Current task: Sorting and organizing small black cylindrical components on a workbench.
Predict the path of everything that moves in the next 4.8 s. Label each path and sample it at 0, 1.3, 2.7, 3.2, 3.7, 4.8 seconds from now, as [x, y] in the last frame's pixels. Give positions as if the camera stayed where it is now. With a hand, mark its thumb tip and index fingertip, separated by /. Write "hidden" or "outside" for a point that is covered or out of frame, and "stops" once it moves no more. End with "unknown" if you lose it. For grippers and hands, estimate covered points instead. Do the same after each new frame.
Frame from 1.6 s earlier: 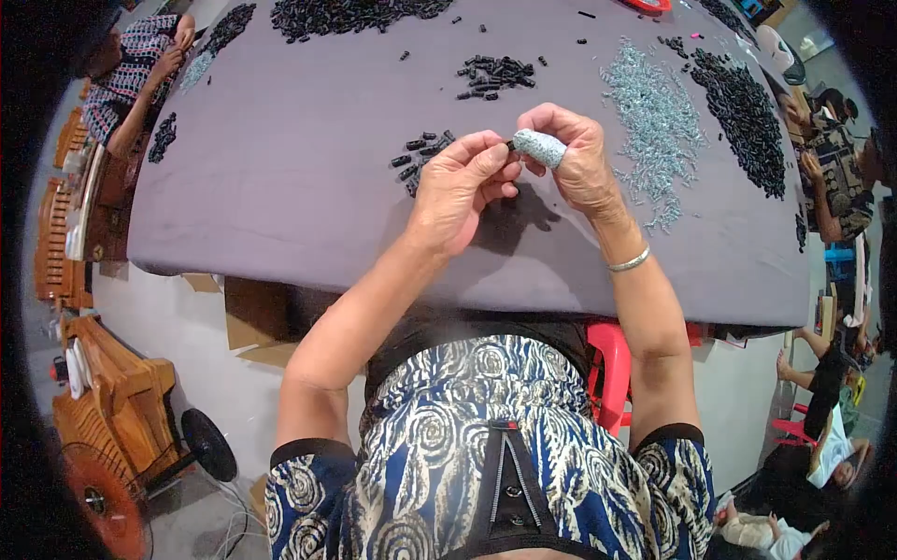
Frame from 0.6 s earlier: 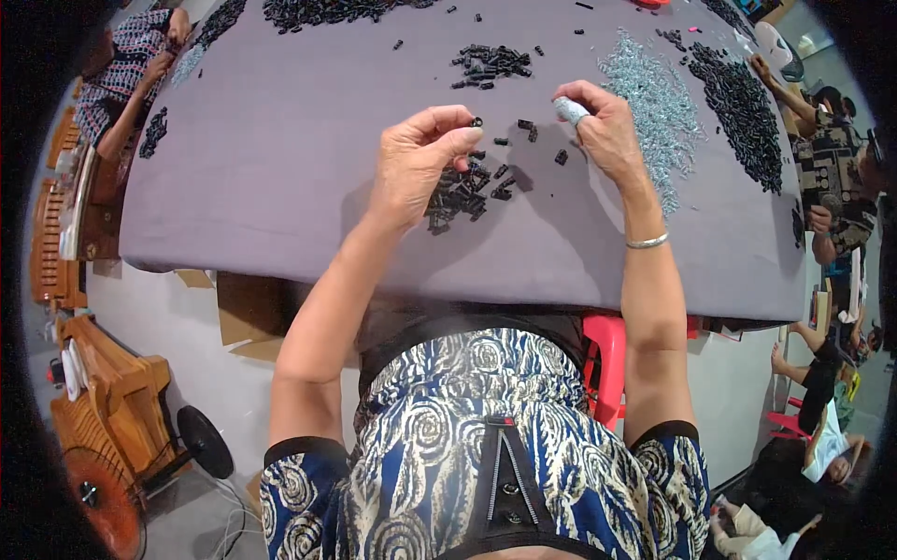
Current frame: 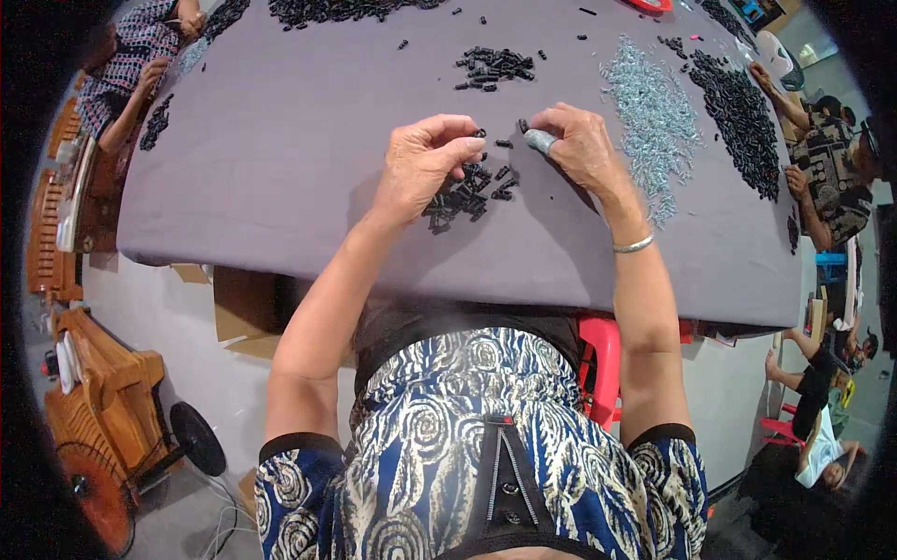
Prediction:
black cylindrical housing: [481, 134] [497, 143] [498, 138] [513, 142] hidden hidden
left hand: [478, 140]/[478, 132] [495, 150]/[495, 140] [497, 145]/[500, 136] [511, 158]/[511, 135] [511, 162]/[511, 138] [493, 163]/[497, 152]
right hand: [547, 135]/[537, 122] [519, 132]/[507, 129] [550, 101]/[519, 117] [528, 122]/[521, 155] [514, 125]/[504, 163] [552, 169]/[554, 154]

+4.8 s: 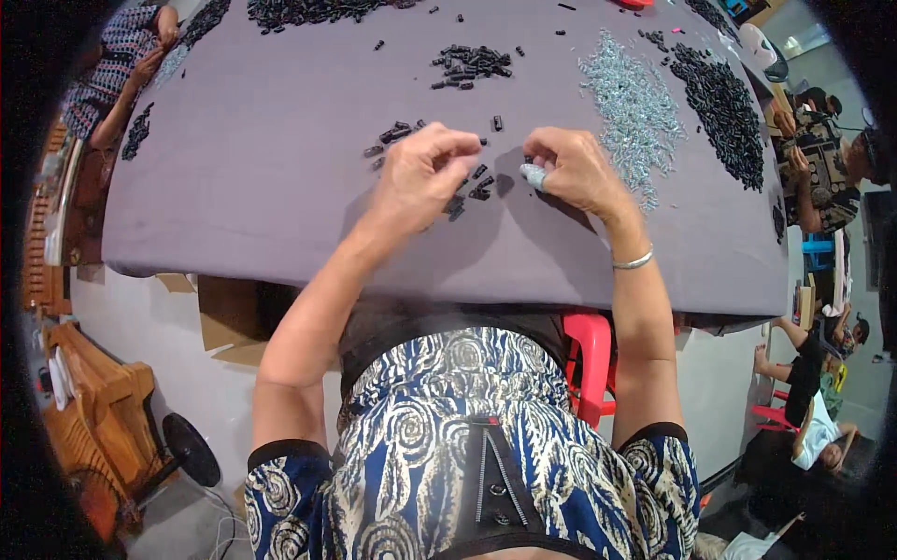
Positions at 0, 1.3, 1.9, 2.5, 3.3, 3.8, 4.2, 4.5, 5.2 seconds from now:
black cylindrical housing: [528, 160] [490, 149] [490, 154] [487, 151] [467, 138] [487, 152] [483, 142] stops
left hand: [471, 162]/[475, 150] [475, 148]/[480, 143] [479, 163]/[485, 147] [478, 159]/[480, 152] [459, 144]/[459, 136] [477, 156]/[480, 151] [473, 147]/[477, 141] [467, 144]/[471, 137] [473, 148]/[476, 142]
right hand: [531, 165]/[533, 150] [501, 166]/[505, 138] [497, 164]/[498, 151] [568, 132]/[567, 129] [575, 88]/[573, 90] [566, 148]/[569, 140] [529, 127]/[533, 129] [546, 125]/[543, 123] [543, 116]/[541, 116]

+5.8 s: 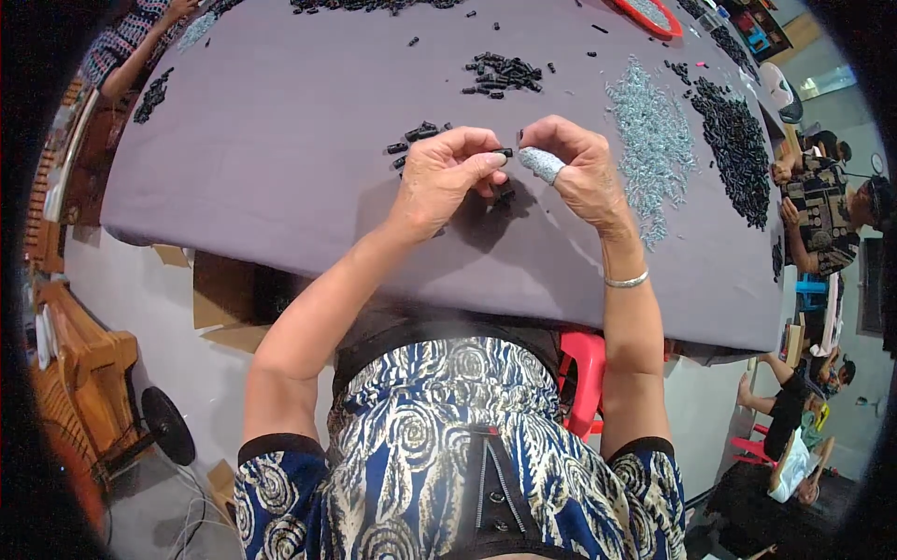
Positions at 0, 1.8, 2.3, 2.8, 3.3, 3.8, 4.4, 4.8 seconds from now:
black cylindrical housing: [506, 153] [459, 111] [481, 131] [482, 130] [495, 139] [497, 144] [499, 153] [499, 144]
small black plastic insert: hidden hidden hidden hidden [524, 132] [506, 143] stops
left hand: [497, 157]/[503, 149] [458, 119]/[462, 111] [477, 137]/[481, 128] [478, 138]/[483, 128] [490, 145]/[495, 134] [494, 152]/[500, 141] [497, 160]/[506, 153] [495, 151]/[504, 143]
right hand: [526, 157]/[527, 147] [529, 143]/[517, 131] [528, 161]/[519, 145] [531, 126]/[520, 120] [538, 122]/[532, 122] [519, 131]/[516, 134] [511, 147]/[513, 142] [519, 131]/[510, 132]

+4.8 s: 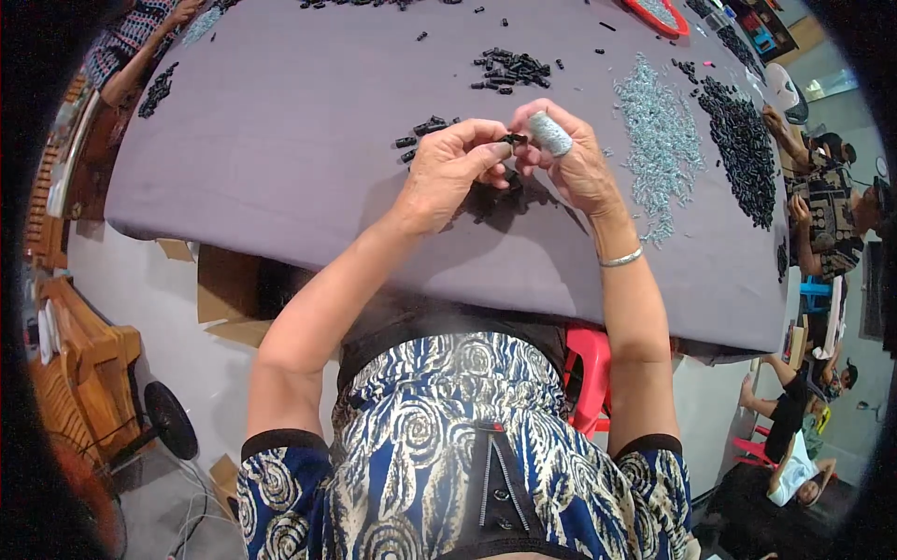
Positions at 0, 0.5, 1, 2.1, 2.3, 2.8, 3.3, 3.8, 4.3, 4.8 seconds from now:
black cylindrical housing: [507, 139] [504, 137] [507, 143] [517, 136] [528, 138] [508, 122] [423, 105] [438, 35] stops
left hand: [504, 145]/[513, 138] [500, 144]/[508, 136] [503, 151]/[509, 141] [507, 150]/[510, 137] [519, 161]/[521, 140] [493, 139]/[495, 123] [415, 119]/[411, 104] [456, 105]/[447, 84] [407, 88]/[410, 83] [463, 134]/[470, 122]
right hand: [528, 126]/[519, 127] [529, 128]/[521, 126] [522, 144]/[520, 140] [545, 110]/[514, 152] [532, 127]/[521, 163] [529, 124]/[523, 155] [586, 95]/[584, 121] [595, 92]/[591, 118] [595, 100]/[588, 112] [587, 96]/[586, 116]

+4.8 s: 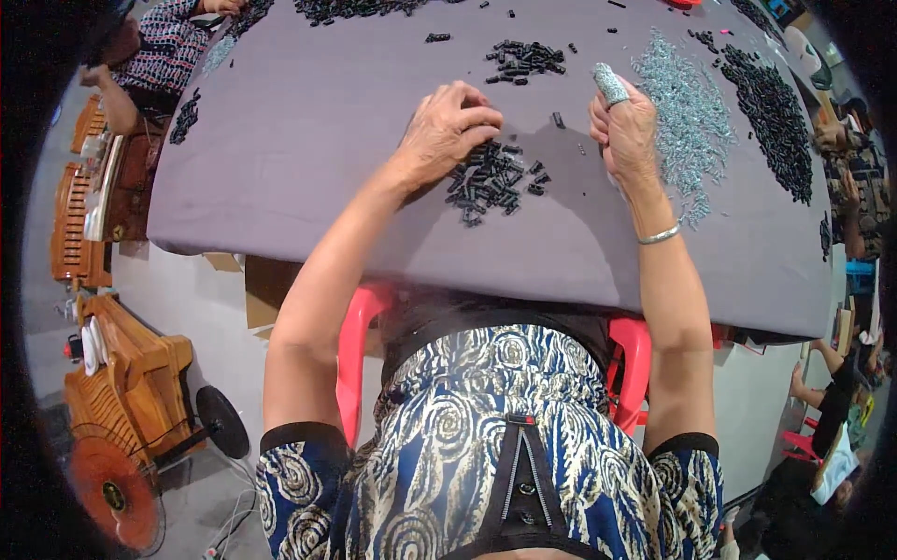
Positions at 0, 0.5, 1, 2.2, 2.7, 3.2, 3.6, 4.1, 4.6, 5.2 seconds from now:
left hand: [486, 130]/[492, 118] [395, 79]/[406, 73] [385, 81]/[394, 73] [399, 114]/[399, 101] [440, 128]/[439, 117] [400, 107]/[395, 87] [393, 104]/[393, 93] [457, 145]/[457, 134] [388, 133]/[380, 106] [375, 101]/[373, 95]

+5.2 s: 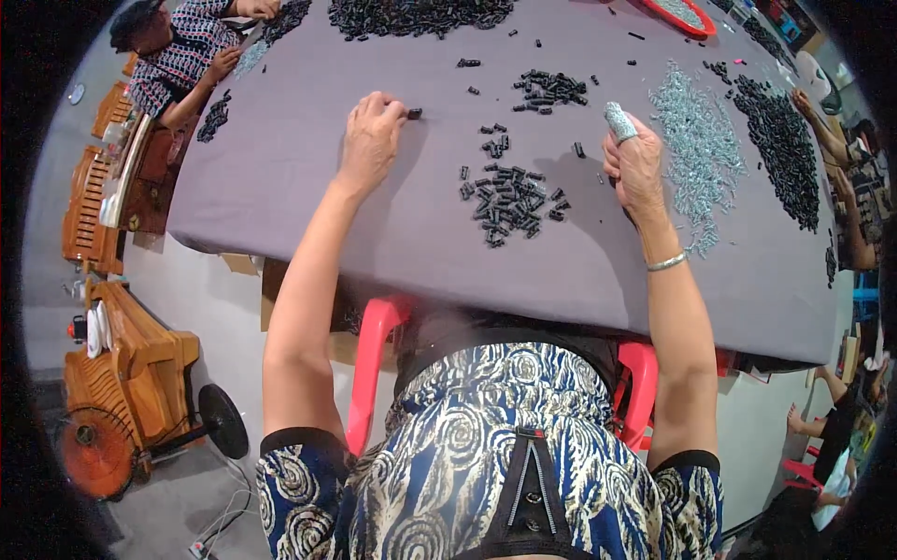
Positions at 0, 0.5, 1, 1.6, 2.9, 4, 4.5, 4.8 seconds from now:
black cylindrical housing: hidden hidden hidden [546, 129] [541, 148] [544, 146] [544, 150] [545, 158]
left hand: [404, 119]/[403, 114] [507, 137]/[499, 131] [513, 140]/[501, 133] [542, 121]/[542, 121] [533, 156]/[538, 144] [536, 152]/[541, 146] [537, 155]/[542, 149] [539, 162]/[544, 156]
right hand: [613, 116]/[606, 127] [613, 119]/[604, 123] [603, 118]/[600, 131] [556, 145]/[566, 130] [549, 159]/[555, 145] [615, 107]/[617, 102] [557, 145]/[559, 144] [557, 154]/[561, 154]

